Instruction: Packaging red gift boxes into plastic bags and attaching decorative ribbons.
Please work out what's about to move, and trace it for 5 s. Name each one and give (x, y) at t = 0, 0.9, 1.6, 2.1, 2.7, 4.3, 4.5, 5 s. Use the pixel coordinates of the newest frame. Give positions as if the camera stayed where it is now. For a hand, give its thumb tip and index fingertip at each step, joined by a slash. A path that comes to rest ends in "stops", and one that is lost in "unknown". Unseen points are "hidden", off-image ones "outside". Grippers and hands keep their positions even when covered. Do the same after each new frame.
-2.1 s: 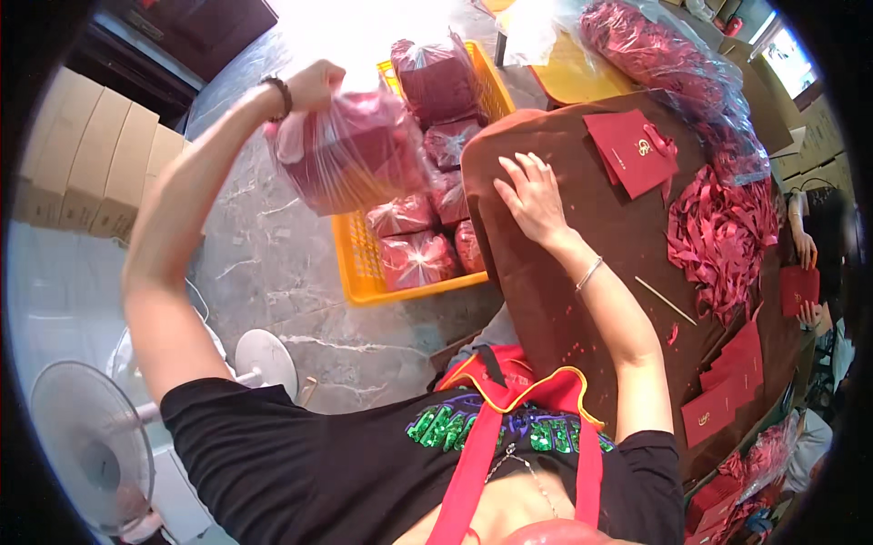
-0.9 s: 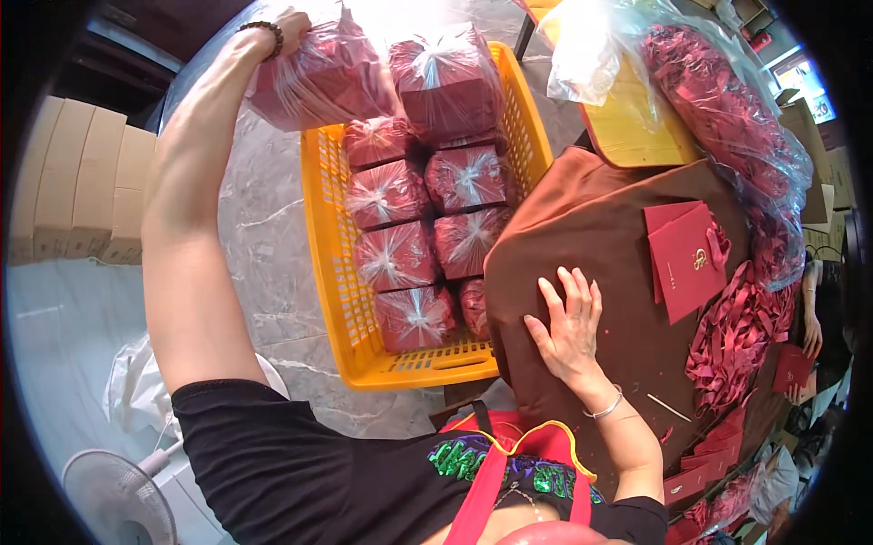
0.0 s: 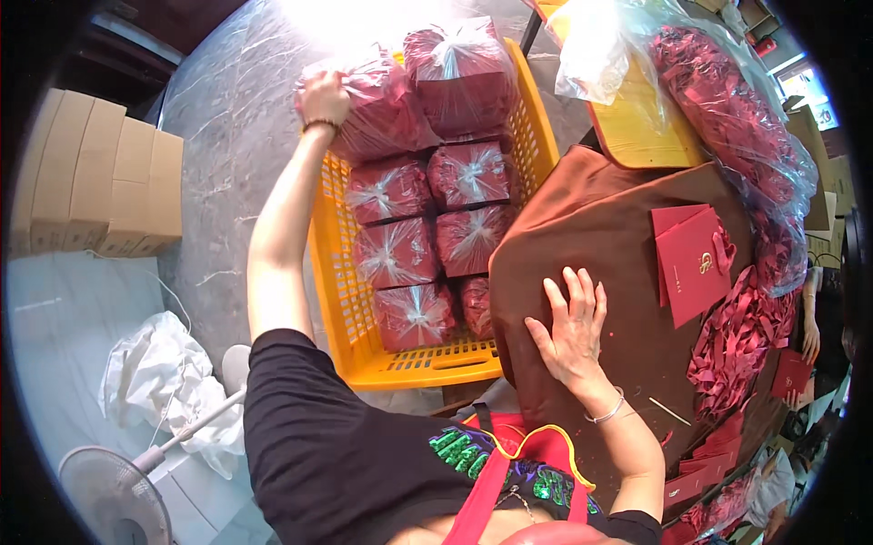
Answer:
plastic-wrapped bundle of red gift bags: (368, 112) (380, 100) (382, 95) (365, 90) (387, 121) (456, 210) stops
left hand: (341, 86)/(345, 75) (389, 85)/(334, 60) (366, 74)/(321, 112) (350, 94)/(336, 66) (372, 64)/(364, 41) (664, 481)/(678, 473) (672, 474)/(698, 459) (692, 453)/(718, 430)
right hand: (530, 323)/(550, 282) (529, 323)/(550, 282) (526, 325)/(548, 284) (520, 319)/(545, 279) (606, 371)/(610, 339) outside (656, 512)/(659, 503) (681, 487)/(687, 478)

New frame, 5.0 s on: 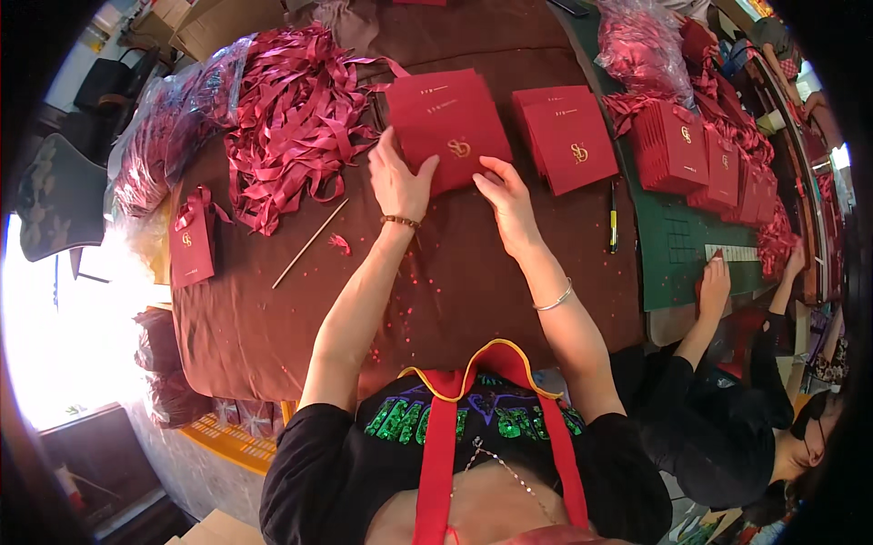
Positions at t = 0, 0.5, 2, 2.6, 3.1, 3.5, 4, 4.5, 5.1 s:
stack of flat red gift bags: (447, 131) (438, 114) (418, 140) (423, 137) stops
stack of flat red gift bags: (566, 138) (566, 138) (566, 138) (560, 149) (566, 151) (569, 136) (552, 126) (556, 132) (553, 142)
left hand: (436, 161)/(390, 130) (422, 117)/(393, 97) (405, 148)/(401, 133) (416, 135)/(367, 105) (432, 134)/(411, 99) (514, 177)/(510, 144) (555, 133)/(509, 119) (535, 140)/(510, 123) (406, 131)/(361, 113)
right hand: (479, 177)/(482, 161) (454, 118)/(478, 106) (497, 180)/(513, 145) (586, 165)/(618, 141) (594, 158)/(633, 124) (591, 125)/(611, 100) (564, 119)/(572, 121) (574, 123)/(574, 117) (575, 132)/(575, 130)

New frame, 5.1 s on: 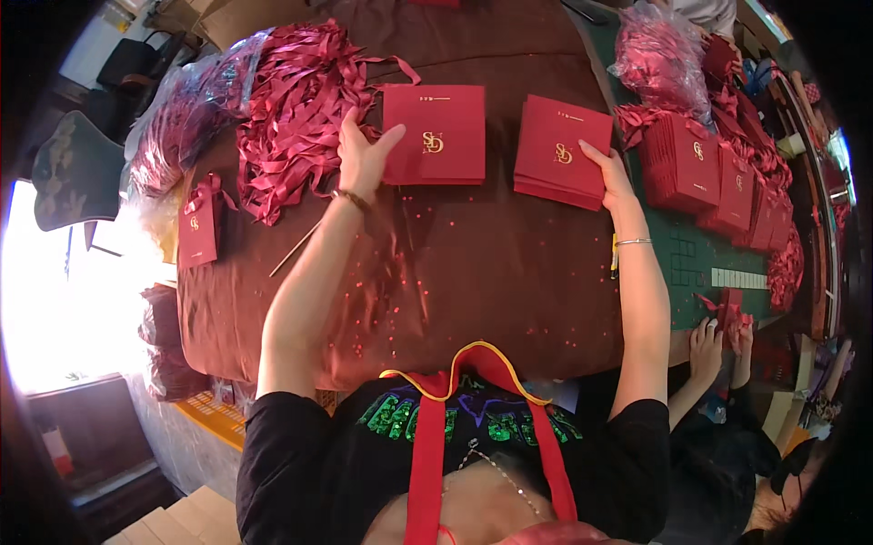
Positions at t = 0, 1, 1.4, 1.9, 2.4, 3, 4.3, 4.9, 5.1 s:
stack of flat red gift bags: (432, 135) (453, 139) (405, 185) (416, 227) (457, 224) (445, 229) (444, 263) stops
thin stick: (299, 247) (299, 247) (299, 247) (299, 247) (299, 247) (299, 247) (299, 247) (317, 233) (295, 254)
left hand: (409, 132)/(369, 111) (435, 143)/(430, 136) (379, 180)/(378, 142) (390, 227)/(421, 173) (384, 158)/(380, 115) (403, 227)/(384, 201) (427, 270)/(392, 223) (318, 241)/(321, 225) (295, 261)/(299, 250)
right hand: (584, 143)/(587, 141) (575, 135)/(573, 137) (564, 148)/(562, 149) (552, 153)/(602, 119) (471, 244)/(477, 206) (469, 267)/(474, 238) (445, 263)/(459, 214) (431, 285)/(441, 244) unknown

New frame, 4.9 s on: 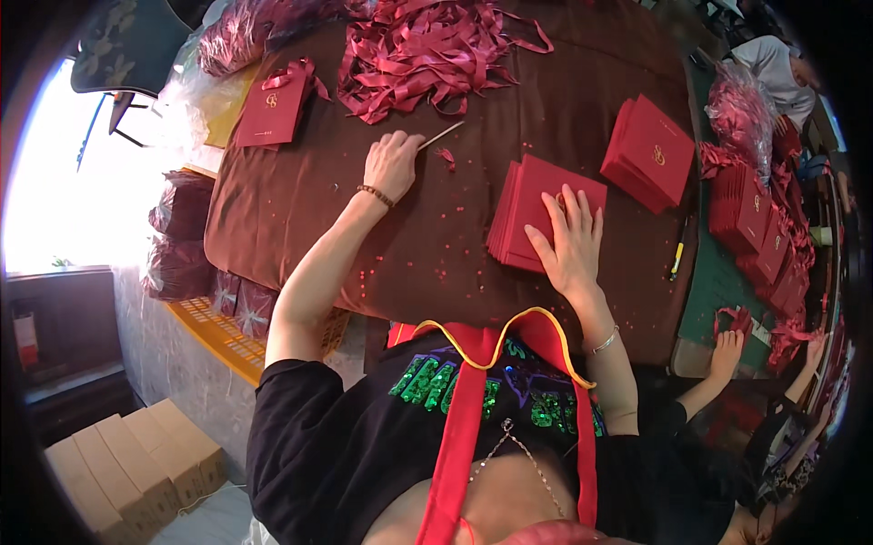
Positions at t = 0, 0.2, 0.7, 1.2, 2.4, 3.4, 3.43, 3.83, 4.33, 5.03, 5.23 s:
stack of flat red gift bags: (543, 215) (543, 215) (549, 216) (528, 225) (535, 229) (523, 231) (523, 231) (541, 226) (544, 182) stops
thin stick: (421, 146) (390, 160) (343, 181) stops
red satin ribbon: hidden hidden hidden hidden hidden (411, 130) (414, 131) (452, 139) (464, 158) (464, 152) (465, 151)
single red gift bag with gold logo: hidden hidden hidden hidden (537, 234) (525, 236) (525, 236) (538, 238) (543, 247) (541, 253) (540, 253)
left hand: (411, 156)/(419, 142) (380, 169)/(387, 159) (530, 211)/(507, 158) (504, 229)/(476, 178) (500, 216)/(480, 172) (419, 183)/(413, 174) (421, 182)/(414, 176) (457, 177)/(459, 169) (503, 209)/(498, 198) (519, 201)/(516, 197) (521, 201)/(522, 197)

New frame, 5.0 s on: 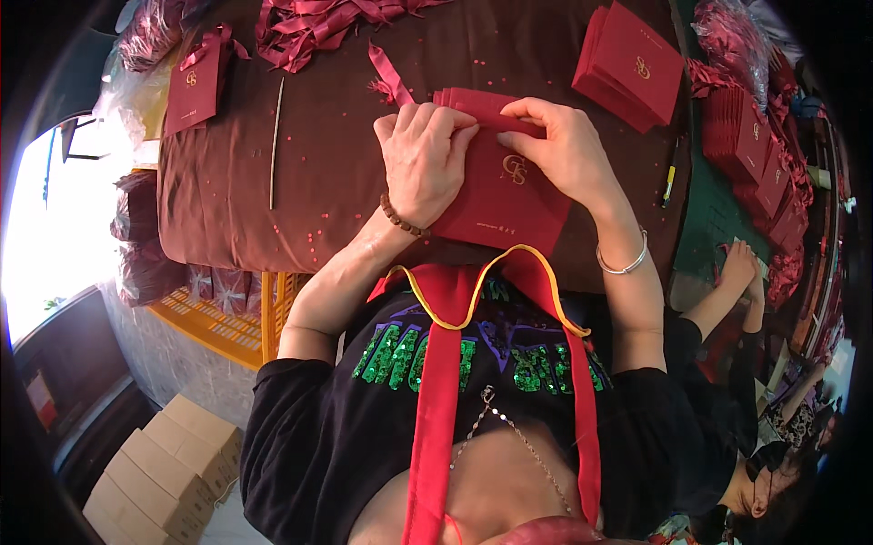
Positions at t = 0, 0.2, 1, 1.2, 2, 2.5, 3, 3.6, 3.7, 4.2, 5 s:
red satin ribbon: (393, 82) (394, 81) (395, 77) (395, 79) (395, 81) (395, 83) (393, 80) (432, 186) (431, 184) (477, 176) (442, 167)
single red gift bag with gold logo: (505, 187) (504, 187) (507, 195) (505, 194) (503, 196) (499, 197) (496, 205) (501, 210) (503, 210) (505, 211) (491, 208)
left hand: (471, 128)/(465, 123) (473, 128)/(473, 123) (474, 137)/(477, 132) (477, 140)/(479, 138) (473, 135)/(475, 131) (464, 146)/(468, 140) (487, 149)/(484, 141) (480, 156)/(470, 161) (488, 153)/(479, 157) (481, 139)/(479, 115) (449, 125)/(446, 126)
right hand: (506, 137)/(510, 115) (503, 139)/(503, 116) (506, 150)/(498, 123) (504, 148)/(499, 120) (501, 148)/(497, 122) (497, 149)/(494, 125) (497, 163)/(497, 141) (498, 178)/(500, 160) (504, 178)/(505, 159) (509, 170)/(507, 141) (541, 185)/(549, 159)

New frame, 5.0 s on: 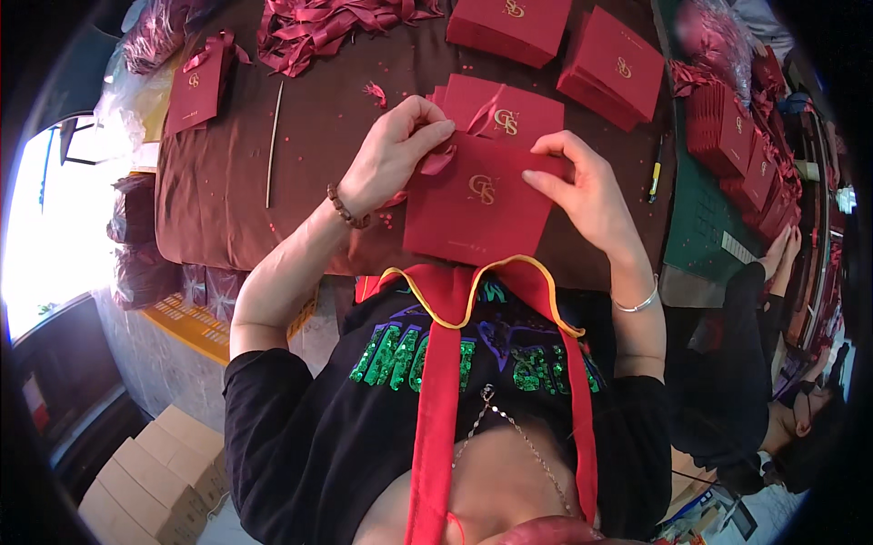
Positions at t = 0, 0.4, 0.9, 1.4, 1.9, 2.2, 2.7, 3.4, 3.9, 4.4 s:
red satin ribbon: (435, 162) (390, 169) (413, 117) (457, 158) (449, 156) (453, 152) (459, 144) (449, 173) (405, 175) (405, 174)
single red gift bag with gold logo: (482, 200) (490, 193) (484, 200) (486, 223) (493, 227) (497, 228) (499, 230) (473, 221) (491, 229) (494, 230)
left hand: (442, 122)/(439, 124) (323, 215)/(333, 168) (402, 202)/(413, 66) (479, 206)/(494, 191) (494, 196)/(491, 190) (498, 190)/(492, 189) (501, 187)/(494, 190) (433, 168)/(437, 153) (495, 193)/(488, 194) (496, 192)/(488, 194)
right hand: (529, 177)/(536, 153) (533, 161)/(536, 147) (528, 171)/(534, 156) (517, 191)/(521, 176) (516, 197)/(521, 179) (516, 200)/(521, 181) stops

